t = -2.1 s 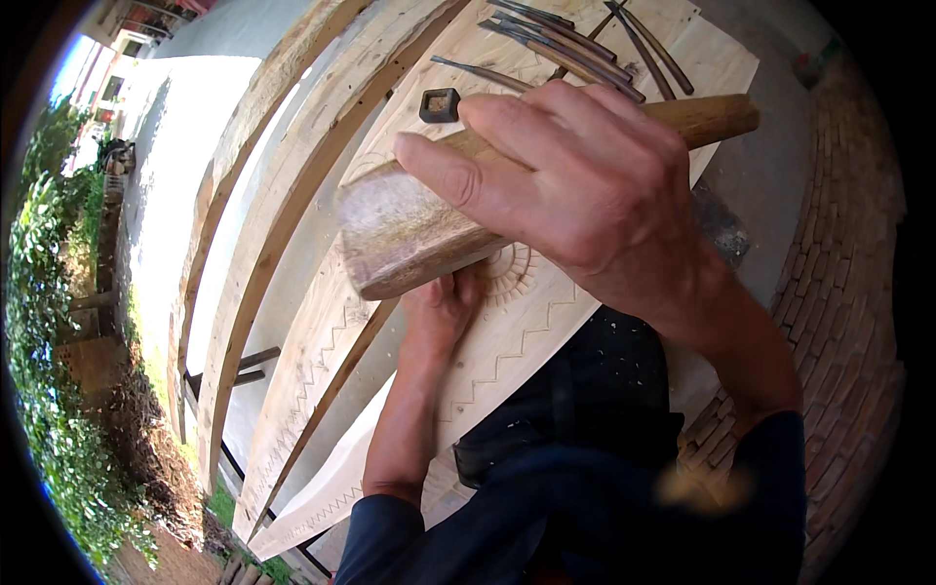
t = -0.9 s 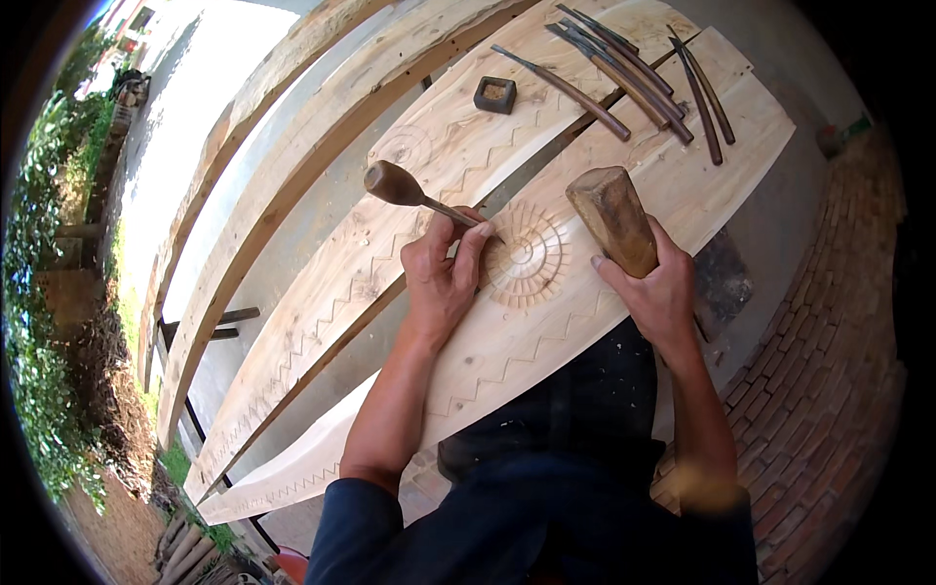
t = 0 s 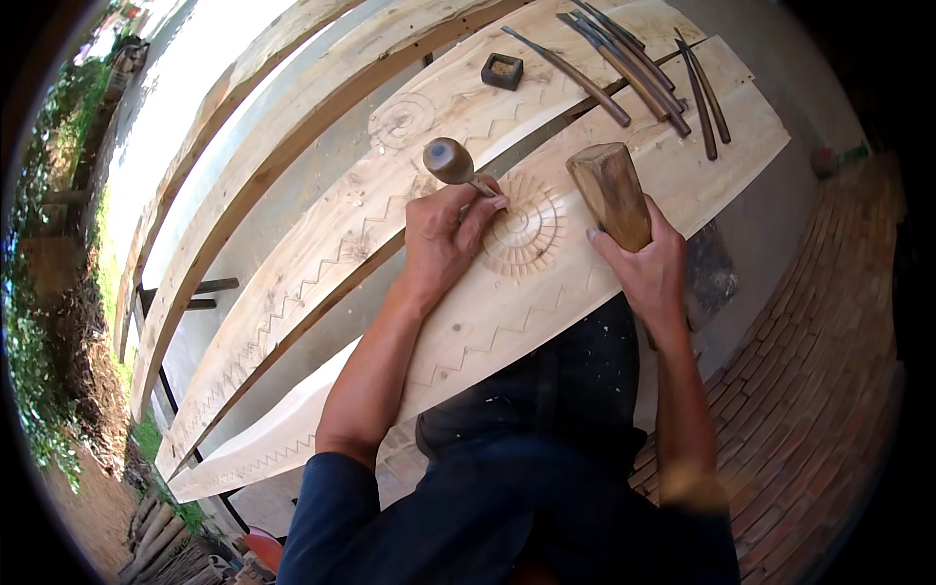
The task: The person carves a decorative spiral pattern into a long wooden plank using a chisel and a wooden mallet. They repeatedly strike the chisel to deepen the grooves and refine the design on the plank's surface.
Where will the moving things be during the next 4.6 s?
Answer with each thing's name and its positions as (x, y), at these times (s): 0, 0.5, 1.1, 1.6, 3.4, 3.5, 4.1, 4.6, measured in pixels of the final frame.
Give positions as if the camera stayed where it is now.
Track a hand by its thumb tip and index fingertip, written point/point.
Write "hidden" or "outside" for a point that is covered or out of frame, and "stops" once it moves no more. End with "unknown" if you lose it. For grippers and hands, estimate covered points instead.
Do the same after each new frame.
wooden mallet: (613, 197) (612, 194) (601, 158) (665, 96) (596, 207) (594, 207) (596, 208) (594, 215)
chisel with bulbous wooden handle: (469, 175) (492, 188) (497, 190) (490, 190) (406, 145) (409, 144) (400, 169) (420, 197)
left hand: (501, 201)/(495, 196) (503, 207)/(505, 198) (501, 208)/(504, 203) (495, 206)/(501, 201) (465, 180)/(461, 175) (466, 181)/(461, 177) (461, 199)/(456, 195) (478, 216)/(467, 209)
right hand: (593, 232)/(618, 197) (594, 230)/(619, 191) (589, 195)/(623, 120) (617, 128)/(699, 33) (592, 237)/(611, 181) (591, 238)/(608, 182) (591, 241)/(608, 187) (594, 243)/(607, 190)

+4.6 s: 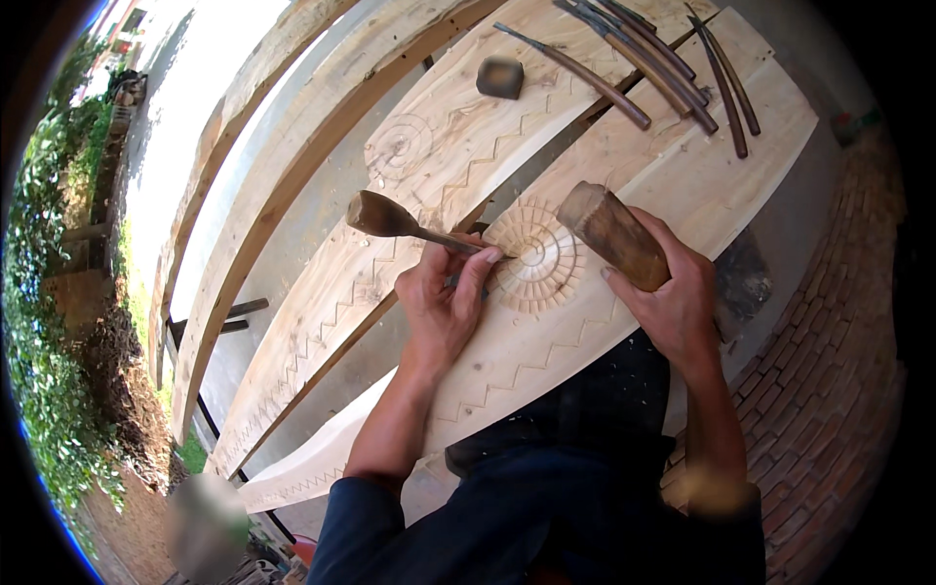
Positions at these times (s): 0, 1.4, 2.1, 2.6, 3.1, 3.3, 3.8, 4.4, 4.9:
wooden mallet: (616, 237) (614, 233) (586, 232) (655, 224) (619, 243) (618, 243) (620, 243) (622, 231) (624, 221)
chisel with bulbous wooden handle: (426, 234) (491, 231) (428, 245) (383, 256) (442, 243) (445, 246) (442, 255) (434, 228) (469, 191)
left hand: (489, 249)/(477, 241) (515, 253)/(495, 261) (500, 260)/(507, 245) (462, 251)/(461, 245) (489, 260)/(489, 252) (491, 260)/(491, 255) (495, 262)/(492, 257) (493, 240)/(486, 235) (522, 219)/(515, 211)
right hand: (616, 268)/(628, 209) (619, 261)/(631, 193) (661, 231)/(621, 157) (656, 255)/(674, 186) (641, 257)/(639, 200) (640, 257)/(638, 200) (644, 257)/(641, 199) (640, 258)/(646, 193) (637, 255)/(646, 188)

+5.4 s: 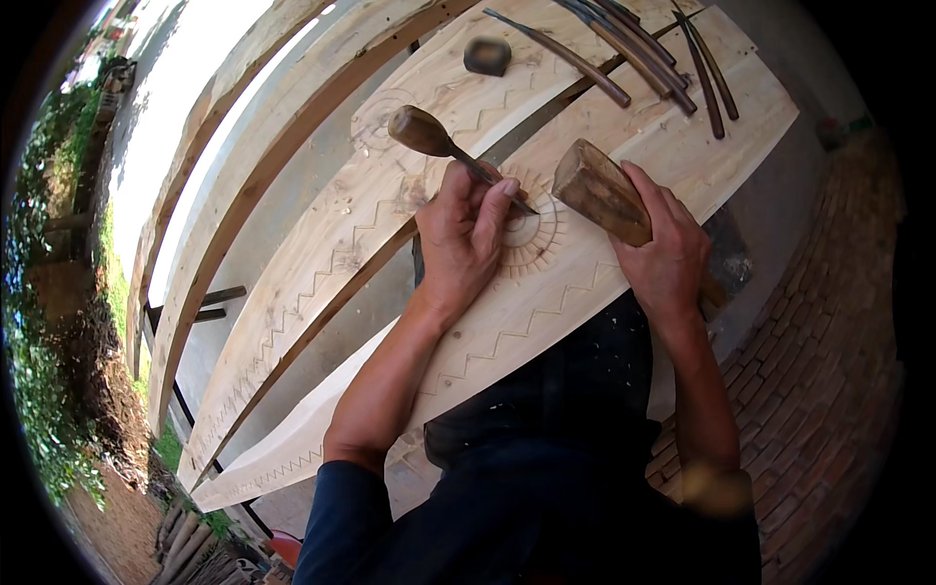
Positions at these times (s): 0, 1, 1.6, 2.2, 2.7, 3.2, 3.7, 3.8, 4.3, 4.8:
wooden mallet: (605, 195) (623, 129) (726, 10) (650, 119) (639, 121) (631, 120) (717, 39) (711, 42) (617, 51) (651, 96)
chisel with bulbous wooden handle: (459, 155) (501, 151) (520, 155) (471, 139) (489, 143) (522, 150) (531, 155) (538, 159) (510, 157) (485, 141)
left hand: (507, 182)/(499, 181) (528, 187)/(507, 192) (542, 195)/(515, 194) (511, 181)/(511, 181) (518, 185)/(514, 184) (535, 198)/(522, 198) (539, 202)/(522, 203) (544, 205)/(522, 200) (527, 196)/(513, 197) (516, 186)/(514, 187)
right hand: (619, 227)/(626, 160) (620, 160)/(638, 91) (618, 47)/outside (627, 169)/(658, 102) (621, 171)/(645, 103) (618, 167)/(640, 94) (650, 78)/(680, 25) (637, 73)/(649, 14) (631, 95)/(631, 15) (629, 146)/(654, 95)

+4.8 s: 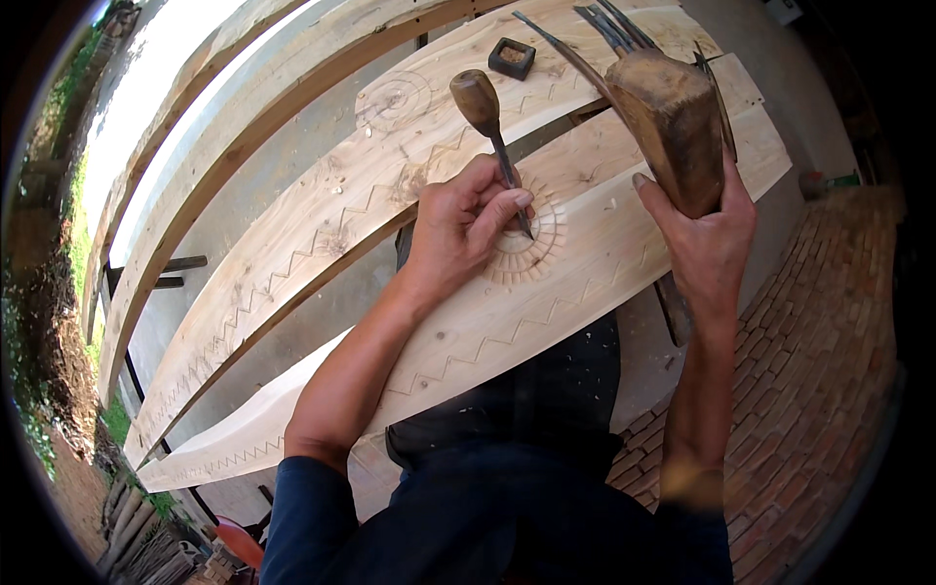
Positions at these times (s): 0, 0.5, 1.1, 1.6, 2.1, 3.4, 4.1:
wooden mallet: (673, 132) (660, 138) (644, 134) (709, 97) (700, 111) (694, 162) (679, 165)
chisel with bulbous wooden handle: (499, 142) (506, 141) (535, 150) (566, 182) (574, 189) (534, 141) (545, 143)
left hand: (522, 193)/(518, 193) (524, 191)/(521, 194) (533, 203)/(524, 203) (557, 225)/(540, 208) (558, 234)/(542, 215) (538, 200)/(525, 199) (537, 199)/(527, 202)
right hand: (643, 174)/(674, 131) (633, 180)/(666, 136) (627, 179)/(661, 125) (667, 138)/(709, 88) (716, 143)/(743, 80) (653, 201)/(691, 160) (643, 204)/(679, 164)

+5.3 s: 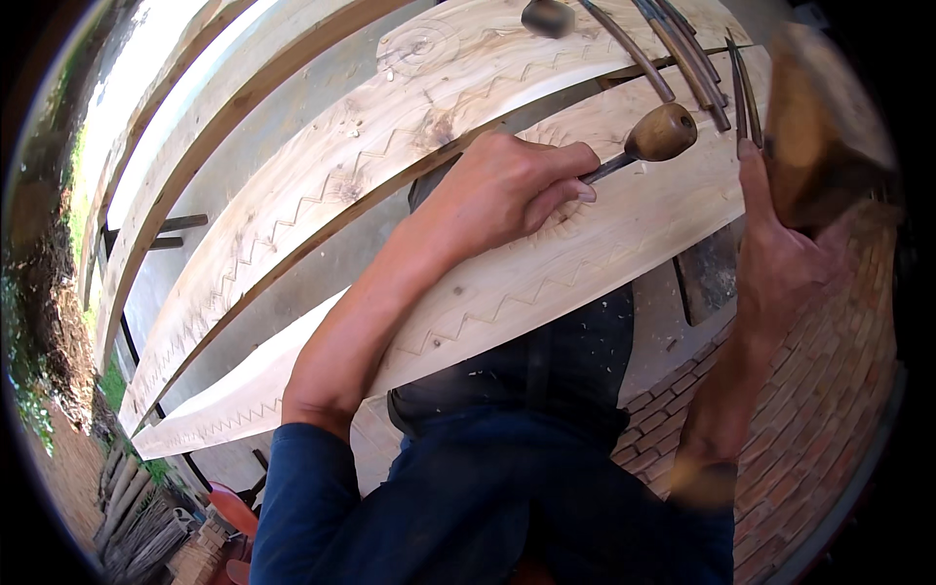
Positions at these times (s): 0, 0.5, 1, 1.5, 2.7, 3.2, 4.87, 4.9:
wooden mallet: (819, 135) (760, 108) (663, 154) (633, 169) (634, 169) (668, 145) (624, 180) (623, 179)
chisel with bulbous wooden handle: (624, 158) (606, 157) (487, 71) (429, 160) (463, 155) (498, 161) (439, 143) (440, 141)
left hand: (585, 192)/(581, 174) (577, 192)/(572, 176) (527, 132)/(521, 129) (492, 183)/(486, 171) (515, 185)/(507, 178) (521, 188)/(518, 185) (494, 173)/(489, 164) (494, 174)/(489, 165)
right hand: (739, 141)/(773, 103) (738, 146)/(778, 81) (669, 190)/(698, 131) (656, 195)/(674, 146) (655, 203)/(675, 146) (660, 175)/(713, 123) (637, 205)/(661, 153) (638, 205)/(662, 152)

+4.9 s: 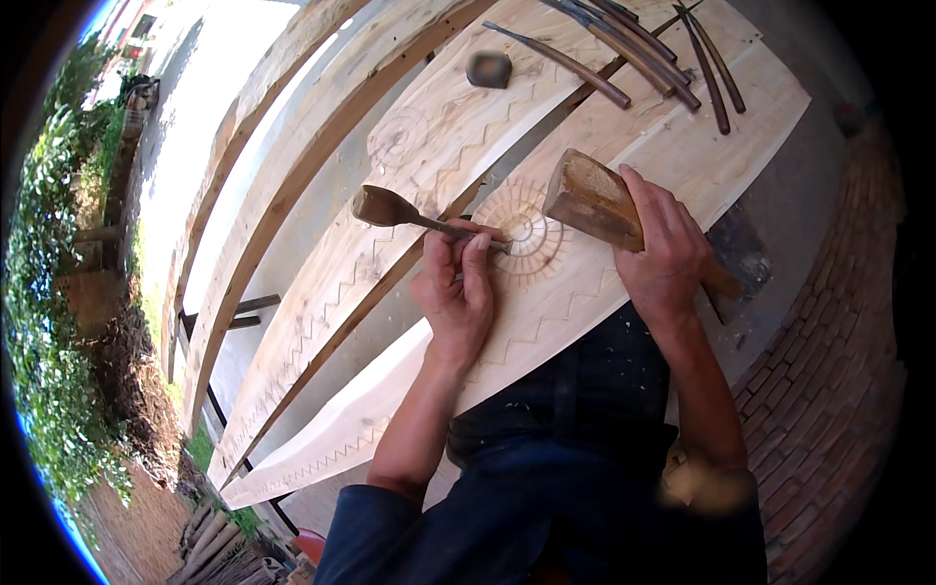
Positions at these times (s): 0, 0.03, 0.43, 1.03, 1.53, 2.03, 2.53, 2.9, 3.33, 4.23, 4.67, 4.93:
wooden mallet: (603, 203) (602, 203) (603, 201) (602, 200) (601, 199) (664, 96) (547, 148) (617, 178) (604, 217) (605, 215) (600, 211) (585, 170)
chisel with bulbous wooden handle: (426, 222) (427, 221) (438, 218) (449, 222) (453, 226) (475, 219) (478, 212) (465, 250) (420, 224) (448, 220) (471, 214) (478, 212)
left hand: (477, 236)/(473, 228) (477, 236)/(474, 229) (482, 235)/(477, 229) (486, 238)/(486, 230) (488, 240)/(489, 235) (498, 240)/(494, 240) (503, 241)/(497, 239) (491, 247)/(492, 239) (468, 238)/(469, 227) (483, 236)/(484, 234) (486, 237)/(489, 237) (496, 236)/(494, 237)
right hand: (628, 221)/(625, 166) (629, 222)/(625, 165) (629, 224)/(627, 166) (628, 225)/(625, 163) (629, 227)/(627, 165) (622, 159)/(663, 65) (625, 157)/(563, 57) (643, 205)/(645, 133) (637, 232)/(627, 176) (636, 232)/(629, 177) (627, 233)/(621, 173) (621, 195)/(615, 122)

